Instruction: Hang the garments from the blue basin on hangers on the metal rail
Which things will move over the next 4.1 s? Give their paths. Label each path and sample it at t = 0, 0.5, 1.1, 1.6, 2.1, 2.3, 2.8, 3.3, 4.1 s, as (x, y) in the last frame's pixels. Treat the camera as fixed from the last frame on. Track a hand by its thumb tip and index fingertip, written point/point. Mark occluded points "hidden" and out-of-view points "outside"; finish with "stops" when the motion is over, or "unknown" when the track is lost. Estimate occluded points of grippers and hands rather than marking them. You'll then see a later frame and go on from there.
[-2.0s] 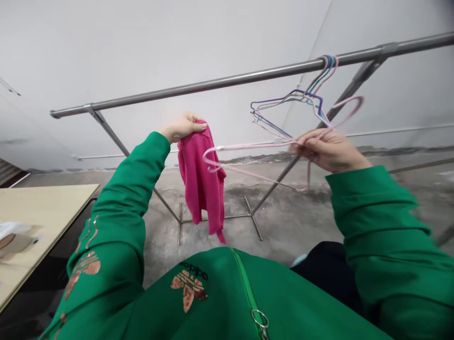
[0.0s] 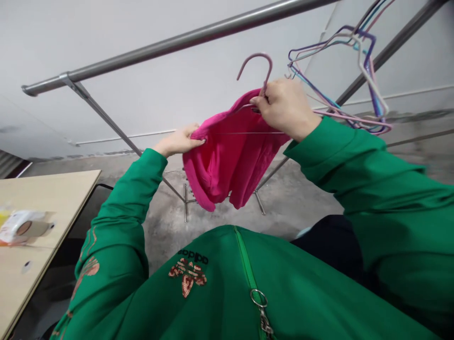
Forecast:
magenta collared shirt: (231, 156) (231, 154) (202, 151) (193, 172) (213, 161) (206, 159) (195, 162) (206, 167) (237, 146)
pink wire hanger: (252, 113) (256, 103) (274, 100) (209, 126) (199, 134) (202, 130) (198, 127) (203, 137) (245, 105)
left hand: (203, 144)/(206, 140) (215, 118)/(210, 121) (210, 109)/(194, 111) (163, 138)/(157, 138) (157, 143)/(161, 144) (168, 136)/(169, 136) (160, 141)/(158, 145) (167, 152)/(166, 156) (165, 150)/(160, 132)
right hand: (251, 101)/(263, 105) (259, 85)/(262, 85) (212, 174)/(219, 156) (231, 152)/(234, 153) (255, 115)/(255, 111) (252, 121)/(254, 121) (252, 143)/(251, 126) (249, 137)/(246, 139) (304, 110)/(305, 118)

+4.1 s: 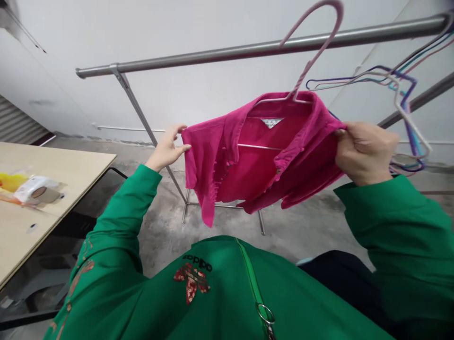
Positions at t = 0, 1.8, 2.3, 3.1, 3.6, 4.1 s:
magenta collared shirt: (259, 156) (250, 173) (229, 184) (153, 144) (150, 159) (172, 130)
pink wire hanger: (277, 118) (259, 129) (210, 137) (133, 95) (128, 101) hidden
left hand: (189, 145)/(188, 129) (200, 126)/(198, 129) (174, 141)/(177, 138) (162, 205)/(164, 210) (166, 206)/(169, 211) (200, 206)/(201, 209)
right hand: (335, 134)/(334, 142) (316, 152)/(311, 158) (262, 163)/(254, 160) (163, 121)/(163, 130) (152, 133)/(156, 136) (226, 210)/(230, 210)

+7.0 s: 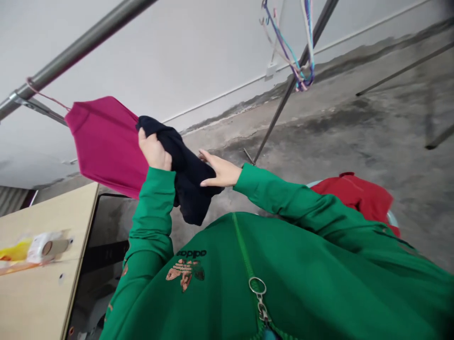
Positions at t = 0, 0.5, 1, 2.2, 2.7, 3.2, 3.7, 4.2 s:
navy jacket: (186, 170) (211, 155) (240, 164) (201, 165) (217, 188) (243, 189) (221, 195) (214, 187)
white wire hanger: (292, 42) (292, 42) (292, 42) (292, 42) (292, 42) (292, 42) (278, 16) (277, 12)
left hand: (151, 123)/(151, 119) (195, 164)/(180, 134) (213, 155)/(213, 149) (184, 124)/(191, 121) (181, 177)/(177, 161) (217, 172)/(218, 171) (213, 168)/(214, 169) (197, 159)/(198, 160)
right hand: (199, 184)/(194, 154) (211, 126)/(212, 129) unknown

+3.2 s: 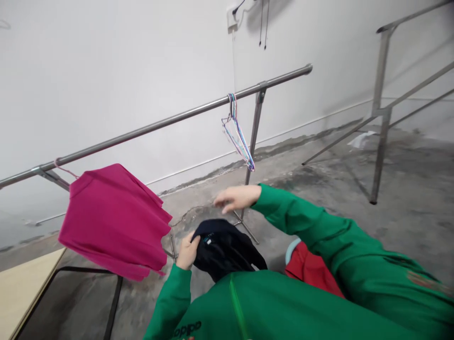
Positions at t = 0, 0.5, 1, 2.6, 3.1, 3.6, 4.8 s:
navy jacket: (226, 250) (206, 258) (200, 249) (217, 211) (202, 204) (198, 198) (199, 208)
white wire hanger: (236, 139) (231, 136) (229, 136) hidden (224, 182) (213, 164) (181, 192)
left hand: (202, 232)/(203, 231) (198, 228)/(200, 229) (184, 220)/(185, 220) (170, 202)/(173, 196) (184, 194)/(178, 191) (182, 175)/(178, 175) (150, 207)/(145, 209)
right hand: (220, 203)/(215, 201) (243, 144)/(242, 142) (249, 138)/(249, 142) unknown

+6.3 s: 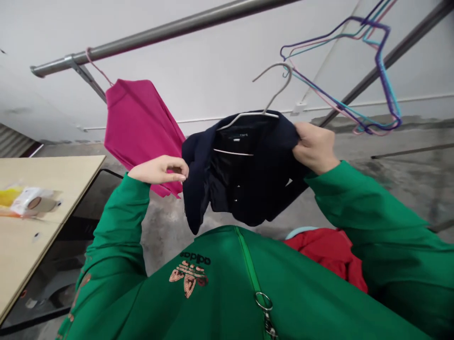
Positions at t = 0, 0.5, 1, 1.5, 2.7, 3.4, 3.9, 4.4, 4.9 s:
navy jacket: (245, 170) (248, 164) (234, 173) (232, 162) (239, 178) (214, 157) (155, 153) (144, 145) (177, 141)
white wire hanger: (252, 130) (259, 129) (249, 134) (246, 129) (234, 145) (199, 105) (151, 80) (145, 89) (151, 74)
left hand: (186, 168)/(182, 170) (191, 151)/(193, 138) (194, 144)/(198, 136) (194, 131)/(197, 131) (196, 140)/(189, 135) (195, 197)/(192, 199) (186, 208)/(185, 211) (181, 210)/(182, 212) (206, 213)/(204, 215)
right hand: (293, 141)/(285, 138) (312, 136)/(305, 138) (290, 142)/(284, 144) (273, 143)/(270, 147) (278, 167)/(281, 166) (227, 131)/(226, 126) (163, 110)/(160, 105) (153, 114)/(154, 113) (230, 197)/(233, 195)

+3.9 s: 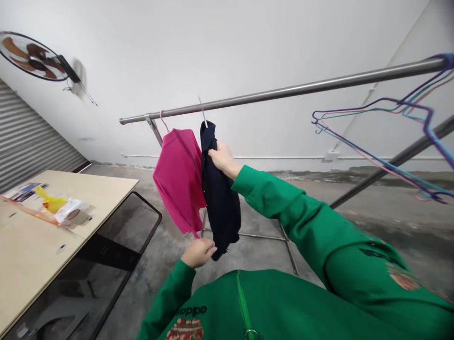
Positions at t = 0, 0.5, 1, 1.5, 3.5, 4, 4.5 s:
navy jacket: (220, 194) (201, 182) (232, 183) stops
white wire hanger: (207, 130) (198, 135) (205, 126) stops
left hand: (214, 249)/(213, 251) (208, 249)/(209, 252) (237, 259)/(233, 261) (295, 291)/(286, 290) (269, 219)/(258, 212) (298, 232)/(293, 227) (270, 235)/(263, 231)
right hand: (210, 151)/(207, 148) (199, 153)/(198, 152) (263, 245)/(267, 244) outside unknown

